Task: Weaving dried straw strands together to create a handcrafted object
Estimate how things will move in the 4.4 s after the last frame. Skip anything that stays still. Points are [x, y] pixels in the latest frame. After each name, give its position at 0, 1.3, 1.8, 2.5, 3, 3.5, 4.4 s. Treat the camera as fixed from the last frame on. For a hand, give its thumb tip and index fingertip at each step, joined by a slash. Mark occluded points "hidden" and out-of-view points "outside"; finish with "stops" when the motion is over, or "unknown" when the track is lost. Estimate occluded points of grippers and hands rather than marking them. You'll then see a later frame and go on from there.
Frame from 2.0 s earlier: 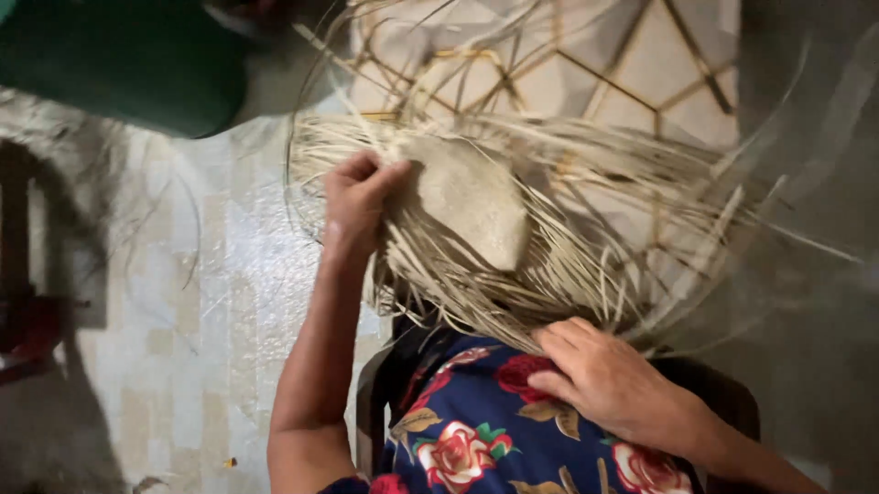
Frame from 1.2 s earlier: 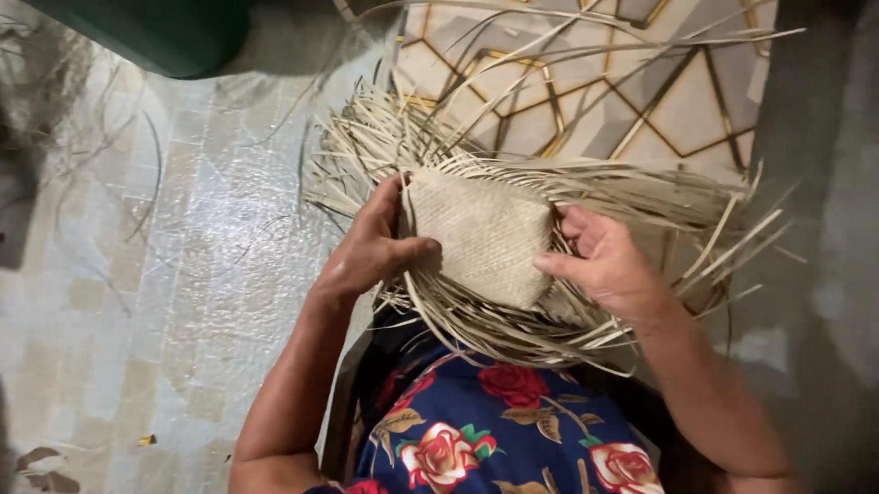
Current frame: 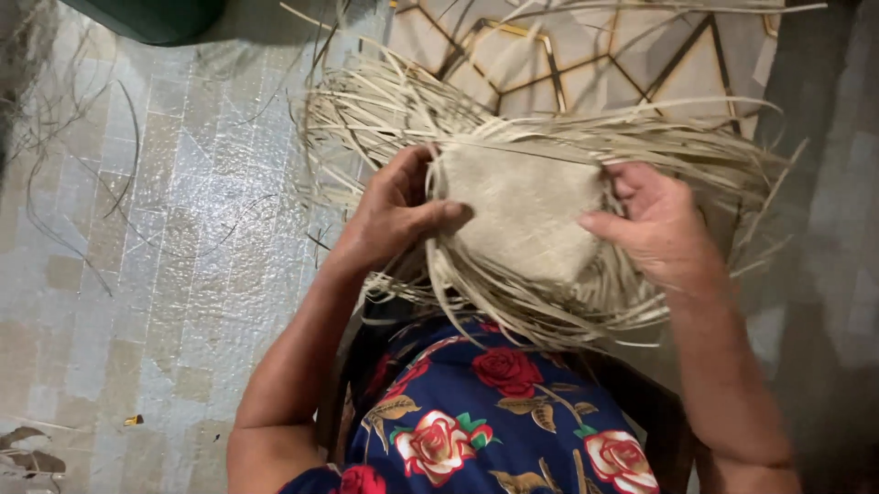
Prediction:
woven straw piece with loose strands: [519, 209] [543, 195] [543, 195] [543, 195] [552, 197] [562, 204] [571, 203]
left hand: [458, 209]/[449, 161] [439, 300]/[440, 303] [439, 306]/[439, 312] [441, 245]/[440, 237] [479, 237]/[482, 231] [487, 264]/[486, 249] [503, 254]/[498, 258]
right hand: [570, 225]/[587, 170] [715, 419]/[741, 409] unknown

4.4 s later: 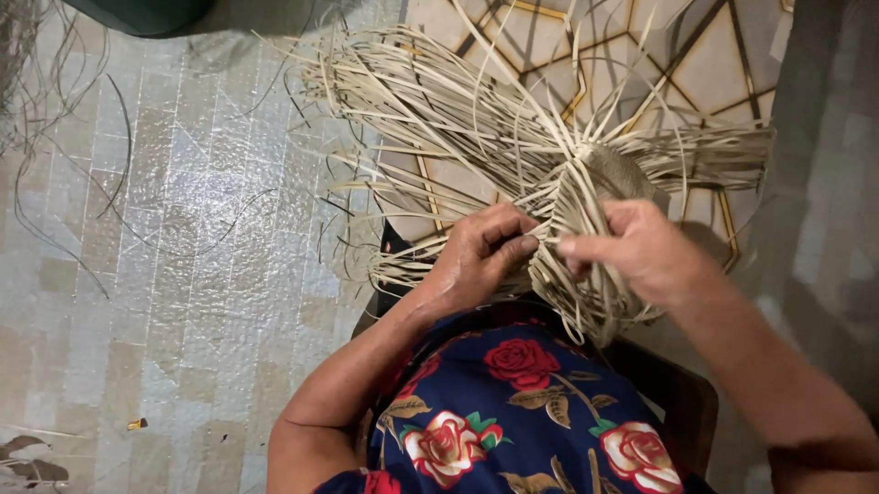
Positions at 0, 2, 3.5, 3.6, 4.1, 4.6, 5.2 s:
woven straw piece with loose strands: [593, 189] [592, 221] [621, 174] [626, 173] [625, 177] [588, 199] [603, 171]
left hand: [541, 241]/[534, 245] [544, 235]/[526, 228] unknown
right hand: [562, 250]/[571, 252] [708, 117]/[711, 94] [596, 240]/[607, 262] [594, 239]/[610, 258] [587, 228]/[594, 242] [558, 270]/[572, 287] [553, 270]/[572, 237]

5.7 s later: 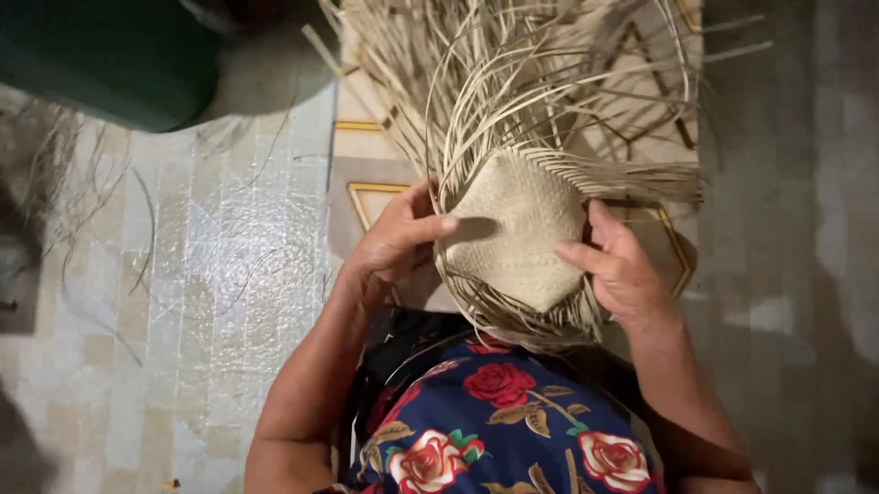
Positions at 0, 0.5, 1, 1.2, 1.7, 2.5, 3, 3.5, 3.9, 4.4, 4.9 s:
woven straw piece with loose strands: [515, 222] [463, 194] [440, 198] [444, 203] [457, 198] [461, 192] [460, 182] [460, 178] [469, 197] [476, 195] [515, 219]
left hand: [470, 231]/[463, 191] [398, 234]/[333, 204] [404, 251]/[380, 201] [405, 251]/[383, 203] [386, 247]/[383, 221] [401, 247]/[391, 240] [477, 304]/[474, 246] [523, 282]/[501, 198] [528, 313]/[497, 236] [408, 250]/[399, 230] [464, 267]/[459, 271]
right hand: [552, 239]/[562, 196] [498, 186]/[506, 145] [508, 207]/[508, 159] [495, 222]/[495, 154] [530, 185]/[535, 149] [538, 146]/[535, 145] [524, 148]/[526, 151] [495, 183]/[505, 159] [505, 185]/[509, 164] [547, 144]/[545, 150] [576, 207]/[594, 168]

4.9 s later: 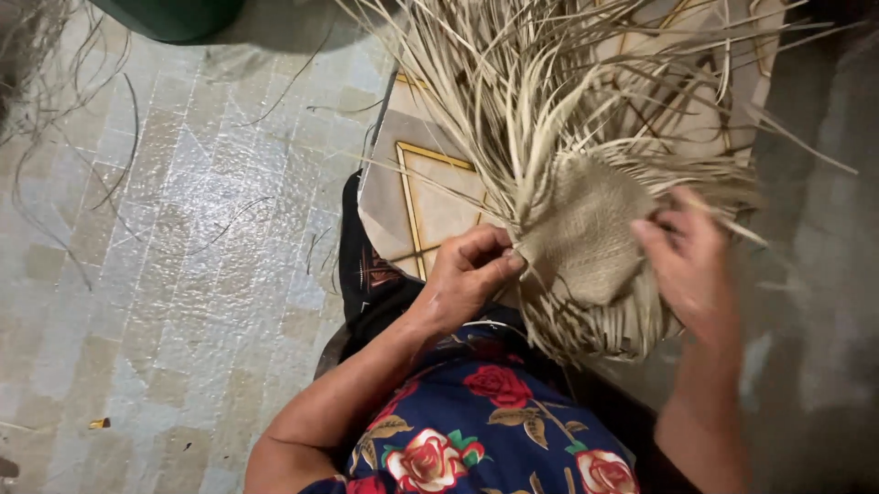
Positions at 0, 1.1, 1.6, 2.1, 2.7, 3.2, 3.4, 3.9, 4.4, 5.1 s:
woven straw piece with loose strands: [580, 222] [572, 190] [583, 191] [594, 199] [589, 216] [588, 220] [587, 222] [581, 224] [583, 221] [587, 220]
left hand: [523, 261]/[514, 264] [513, 199]/[542, 215] [571, 269]/[552, 241] [506, 205]/[547, 203] [531, 272]/[532, 267] [528, 253]/[528, 250] [516, 256]/[520, 257] [512, 265]/[513, 257] [520, 260]/[516, 261] [529, 255]/[523, 263]
right hand: [641, 224]/[667, 188] [627, 152]/[620, 151] [656, 208]/[659, 183] [545, 277]/[563, 285] [540, 298]/[552, 298] [532, 302]/[549, 303] [530, 301]/[545, 299] [520, 299]/[535, 300] [527, 292]/[538, 290] [529, 285]/[533, 271]

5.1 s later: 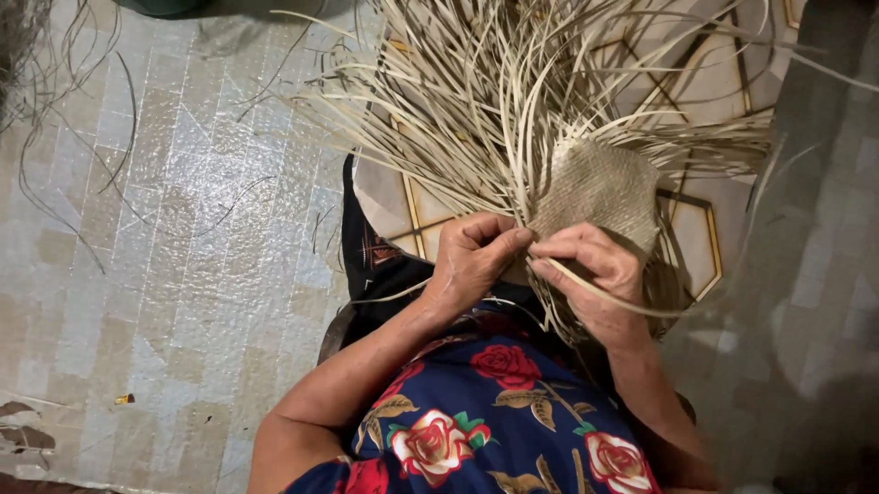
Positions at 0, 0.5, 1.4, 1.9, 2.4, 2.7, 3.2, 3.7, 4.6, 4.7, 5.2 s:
woven straw piece with loose strands: [593, 195] [606, 191] [601, 184] [609, 210] [604, 207] [596, 207] [594, 202] [592, 206] [591, 197] [591, 197] [593, 205]
left hand: [531, 233]/[526, 242] [543, 230]/[534, 243] [536, 222]/[529, 214] [541, 199]/[504, 239] [534, 259]/[532, 239] [528, 230]/[516, 228] [508, 236]/[523, 231] [523, 230]/[526, 219] stops
right hand: [532, 265]/[536, 250] [548, 246]/[555, 239] [538, 230]/[537, 212] [452, 379]/[435, 351] [612, 350]/[607, 359] [588, 287]/[582, 286] [517, 217]/[513, 207] [522, 200]/[521, 203] [545, 258]/[540, 252] [551, 252]/[540, 243] [530, 226]/[535, 210]

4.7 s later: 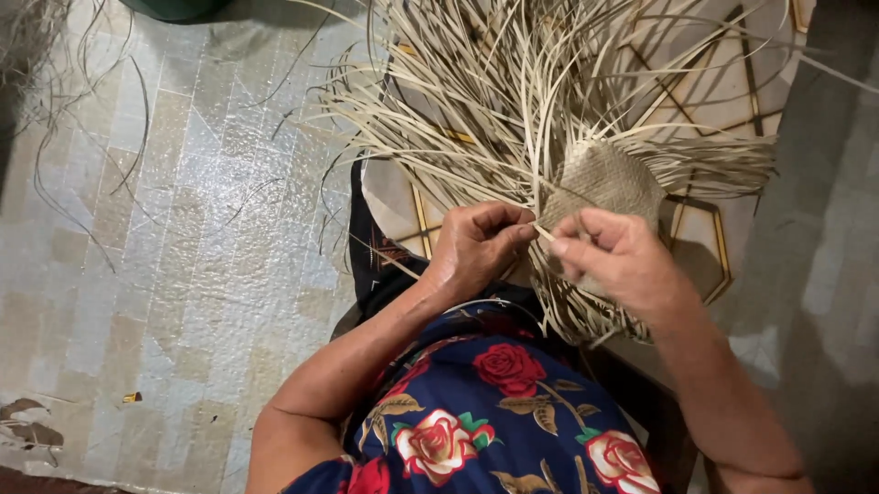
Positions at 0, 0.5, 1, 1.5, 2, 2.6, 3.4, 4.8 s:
woven straw piece with loose strands: [597, 199] [599, 207] [599, 213] [612, 212] [609, 214] [618, 203] [615, 196] [609, 201]
left hand: [537, 230]/[533, 230] [533, 231]/[535, 226] [547, 223]/[539, 231] [535, 206]/[525, 219] [475, 177]/[462, 172] [563, 225]/[546, 232] [549, 213]/[542, 215] [531, 234]/[530, 230]
right hand: [557, 254]/[546, 244] [537, 227]/[541, 212] [581, 266]/[597, 247] [559, 286]/[575, 303] [566, 287]/[573, 302] [606, 250]/[600, 237] [551, 222]/[555, 214] [558, 229]/[540, 224]

